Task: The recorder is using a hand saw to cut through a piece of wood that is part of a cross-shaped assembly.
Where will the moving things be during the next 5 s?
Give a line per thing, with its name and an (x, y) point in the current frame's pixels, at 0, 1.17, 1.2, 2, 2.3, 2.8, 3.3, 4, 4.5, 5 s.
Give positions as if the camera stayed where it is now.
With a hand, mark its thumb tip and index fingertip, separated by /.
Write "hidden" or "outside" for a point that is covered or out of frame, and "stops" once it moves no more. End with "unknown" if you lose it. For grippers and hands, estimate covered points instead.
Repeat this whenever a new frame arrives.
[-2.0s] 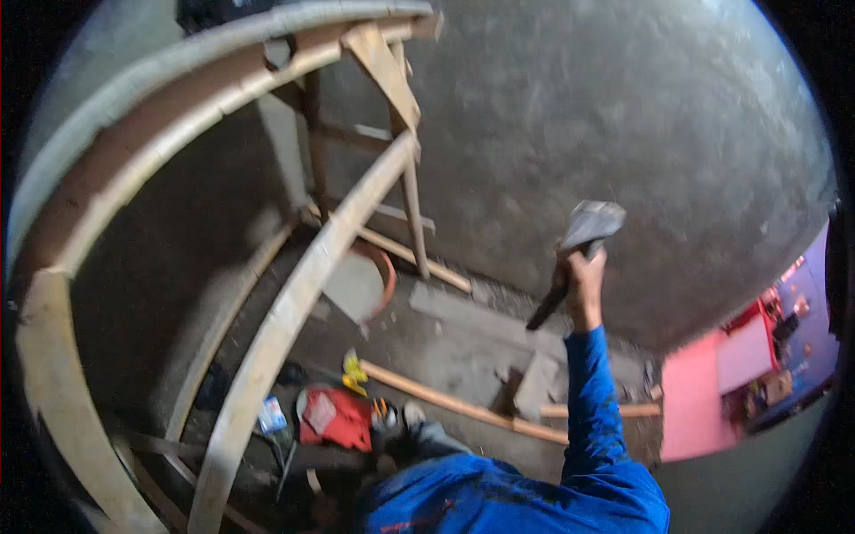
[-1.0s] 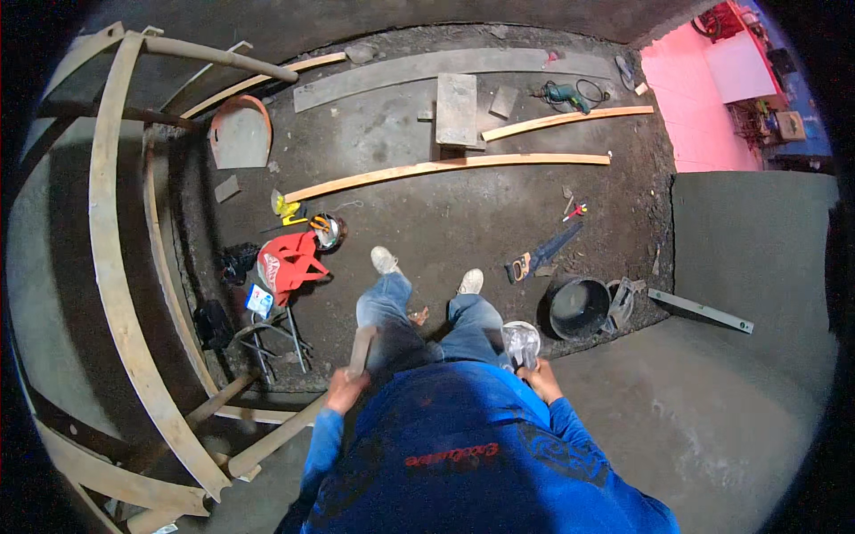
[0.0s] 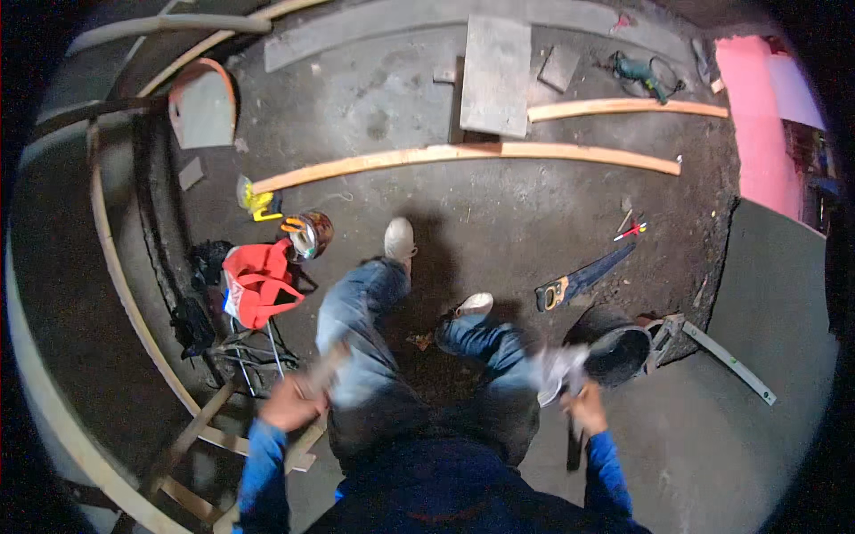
hatchet with dark handle: (572, 387) (567, 234) (567, 235) (562, 248) stops
wooden-handled chisel: (318, 374) (452, 179) (456, 179) (425, 183) (433, 187) (432, 208) (413, 165) (419, 164) (419, 163) (442, 193)
long notched wooden plank: (474, 151) (502, 172) (504, 172) (496, 175) (488, 181) (496, 200) (483, 154) (485, 157) (488, 155) (502, 184)
shorter wooden plank: (631, 105) (631, 105) (631, 105) (622, 105) (625, 110) (558, 145) (530, 146) (530, 146) (550, 146) (555, 170)
small gray wooden stool: (494, 80) (494, 80) (494, 80) (500, 94) (509, 94) (490, 112) stops
left hand: (327, 396)/(330, 394) (455, 181)/(457, 167) (458, 181)/(460, 167) (424, 190)/(422, 174) (427, 191)/(425, 176) (433, 211)/(437, 194) (415, 174)/(415, 154) (420, 172)/(421, 155) (417, 172)/(420, 152) (439, 201)/(444, 181)
right hand: (559, 401)/(561, 392) (574, 243)/(583, 237) (573, 243)/(583, 238) (547, 121)/(555, 109) (551, 117)/(556, 111) (506, 176)/(507, 166) (516, 163)/(522, 141) (533, 166)/(525, 150) (445, 194)/(453, 181) (552, 204)/(542, 198)

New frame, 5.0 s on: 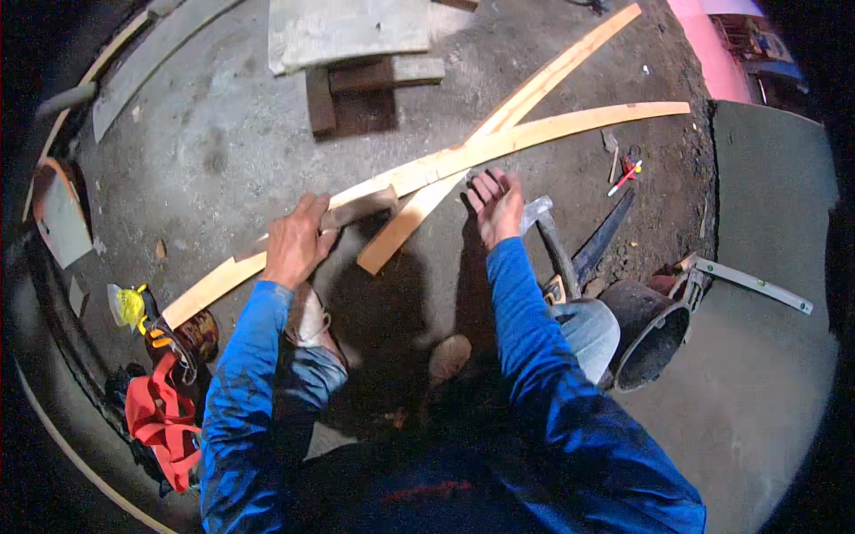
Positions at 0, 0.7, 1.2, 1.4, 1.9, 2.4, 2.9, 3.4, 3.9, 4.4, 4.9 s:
wooden-handled chisel: (330, 219) (307, 199) (301, 181) (296, 179) (320, 205) (339, 234) (335, 227) (319, 214) stops
long notched wooden plank: (427, 170) (426, 145) (440, 124) (434, 124) (429, 154) (437, 178) (425, 179) (409, 164) (417, 161) stops
shorter wooden plank: (501, 120) (527, 144) (522, 143) (502, 139) (446, 116) (456, 139) (503, 118) (403, 128) (433, 124) (470, 112) (389, 127)
small gray wooden stool: (350, 37) (350, 37) (350, 37) (350, 37) (350, 37) (368, 31) (381, 36) (313, 54) (295, 49) (293, 49) (228, 72)
left hand: (330, 234)/(326, 198) (305, 222)/(302, 173) (298, 205)/(294, 155) (295, 202)/(292, 155) (320, 221)/(315, 184) (335, 250)/(332, 218) (333, 240)/(329, 206) (318, 226)/(316, 187) (316, 222)/(316, 190) stops
right hand: (514, 173)/(493, 169) (457, 206)/(493, 190) (445, 224)/(473, 202) (429, 231)/(459, 204) (427, 236)/(446, 200) (447, 218)/(470, 187) (506, 189)/(524, 159) (379, 204)/(405, 172) (468, 214)/(480, 179) (509, 203)/(522, 176) (416, 229)/(427, 204)

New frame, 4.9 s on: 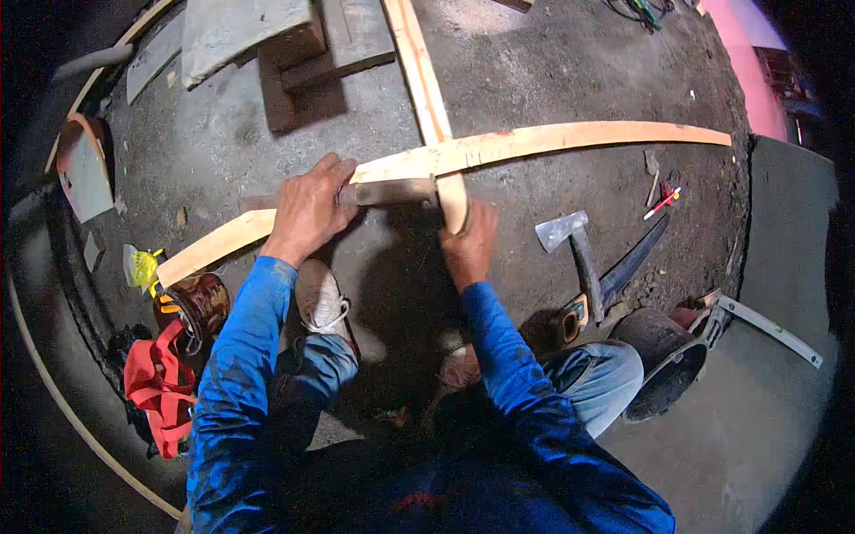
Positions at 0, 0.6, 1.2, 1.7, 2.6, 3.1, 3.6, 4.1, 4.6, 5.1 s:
hatchet with dark handle: (578, 247) (578, 247) (576, 240) (579, 234) (578, 226) (578, 223) (578, 222) (589, 218) (783, 315) (657, 495)
wooden-handled chisel: (347, 195) (323, 189) (352, 84) (409, 81) (421, 87) (427, 94) (433, 94) (455, 100) (472, 103) (465, 112)
long notched wooden plank: (454, 155) (436, 157) (479, 215) stops
shorter wooden plank: (433, 117) (419, 133) (432, 181) stops
small gray wooden stool: (267, 37) (274, 217) stops
left hand: (349, 205)/(350, 170) (327, 206)/(326, 173) (385, 70)/(379, 81) (467, 89)/(450, 88) (462, 113)/(456, 107) (461, 116)/(448, 111) (459, 119)/(446, 111) (491, 142)/(483, 131) (489, 153)/(486, 132) (478, 163)/(486, 143)
right hand: (446, 228)/(461, 203) (423, 232)/(445, 200) (569, 239)/(583, 218) (576, 255)/(591, 238) (572, 269)/(583, 261) (571, 270)/(581, 264) (571, 270)/(579, 266) (581, 261)/(583, 255) (731, 297)/(709, 254) (601, 318)/(614, 258)

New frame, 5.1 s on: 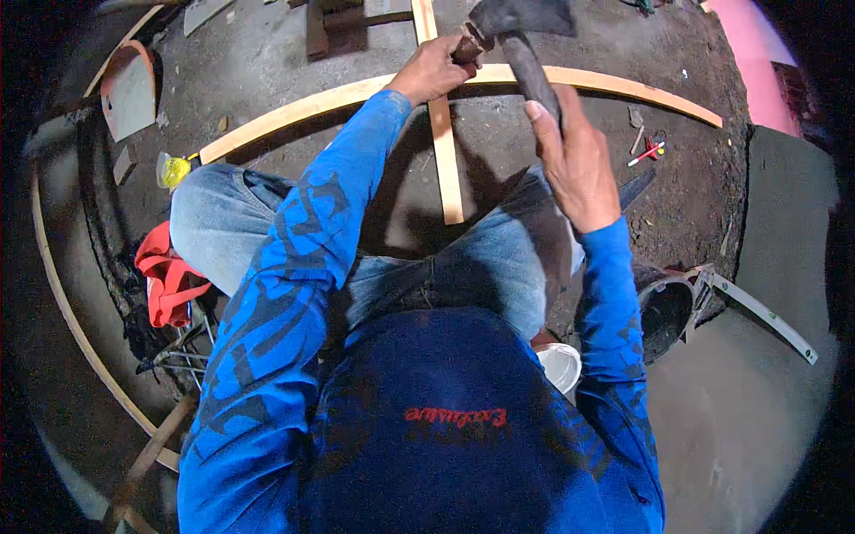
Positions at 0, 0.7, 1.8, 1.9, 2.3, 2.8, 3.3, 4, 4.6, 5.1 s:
hatchet with dark handle: (530, 73) (700, 137) (565, 92) (560, 93) (738, 183) (681, 119) (540, 83) (579, 170) (569, 157) (555, 140)
wooden-handled chisel: (466, 49) (467, 49) (491, 49) (491, 48) (492, 49) (490, 50) (489, 48) (506, 73) (497, 117) (507, 191)
long notched wooden plank: (474, 75) (474, 75) (474, 75) (474, 75) (474, 75) (474, 75) (474, 75) (437, 77) (436, 78) (439, 67)
left hand: (468, 72)/(475, 61) (470, 72)/(470, 57) (506, 70)/(501, 54) (508, 67)/(501, 54) (506, 67)/(494, 62) (506, 68)/(499, 58) (505, 69)/(501, 59) (402, 108)/(395, 73) (395, 96)/(400, 81) (400, 97)/(399, 80)
right hand: (534, 117)/(546, 95) (742, 136)/(700, 66) (564, 118)/(567, 121) (557, 122)/(562, 124) (699, 103)/(681, 81) (682, 106)/(664, 100) (525, 100)/(538, 103) (577, 176)/(592, 175) (490, 110)/(495, 106) (496, 180)/(502, 170)

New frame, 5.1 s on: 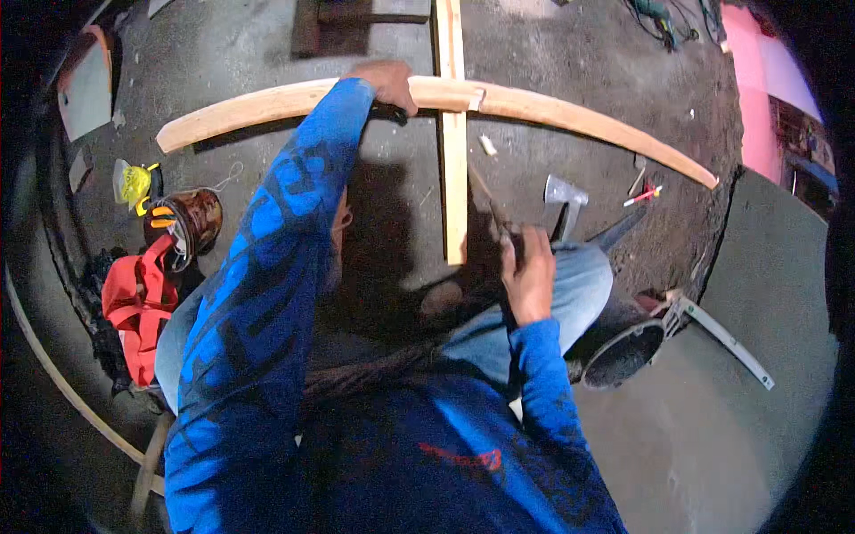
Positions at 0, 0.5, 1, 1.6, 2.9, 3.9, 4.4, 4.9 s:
hatchet with dark handle: (568, 204) (568, 204) (568, 204) (565, 193) (559, 187) (652, 171) (747, 443) (772, 275)
wooden-handled chisel: (506, 230) (519, 226) (509, 168) (386, 67) (451, 39) (484, 50) (491, 50) (454, 44)
left hand: (403, 118)/(401, 92) (412, 92)/(393, 81) (451, 141)/(466, 87) (432, 80)/(420, 70) (501, 67)/(474, 56) (511, 92)/(502, 62) (512, 90)/(511, 56) (480, 81)/(466, 58)
right hand: (512, 243)/(519, 231) (536, 249)/(539, 233) (523, 189)/(546, 175) (567, 235)/(575, 232) (520, 246)/(528, 248) (632, 230)/(648, 206) (773, 352)/(794, 302) (717, 278)/(738, 245)

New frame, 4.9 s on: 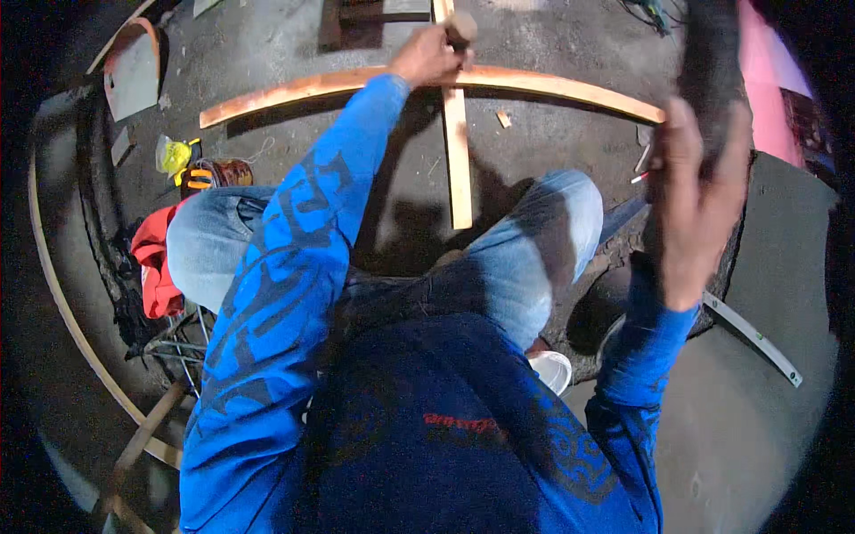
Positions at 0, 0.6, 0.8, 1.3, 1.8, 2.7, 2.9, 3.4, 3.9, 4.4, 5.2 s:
hatchet with dark handle: (708, 87) (618, 113) (609, 113) (635, 73) (609, 38) (570, 188) (559, 194) (558, 196) (559, 193) (640, 237) (659, 250)
wooden-handled chisel: (456, 37) (458, 29) (462, 35) (467, 36) (464, 34) (371, 49) (364, 77) (369, 102) (361, 86) (493, 121) (503, 130)
long notched wooden plank: (470, 76) (470, 76) (470, 76) (470, 76) (470, 76) (470, 76) (458, 79) (459, 100) (457, 82) (454, 75) (454, 75)
left hand: (467, 55)/(456, 40) (468, 31)/(448, 20) (473, 32)/(456, 16) (482, 32)/(469, 15) (469, 30)/(456, 19) (409, 54)/(402, 20) (392, 94)/(387, 63) (382, 119)/(386, 92) (370, 82)/(374, 74) (506, 144)/(519, 119) (533, 153)/(516, 136)
right hand: (666, 124)/(686, 105) (593, 154)/(596, 153) (587, 158)/(591, 158) (617, 93)/(641, 82) (593, 45)/(605, 31) (566, 239)/(574, 243) (555, 247)/(562, 252) (551, 249)/(559, 254) (554, 246)/(561, 251) (645, 212)/(643, 217) (633, 227)/(657, 227)

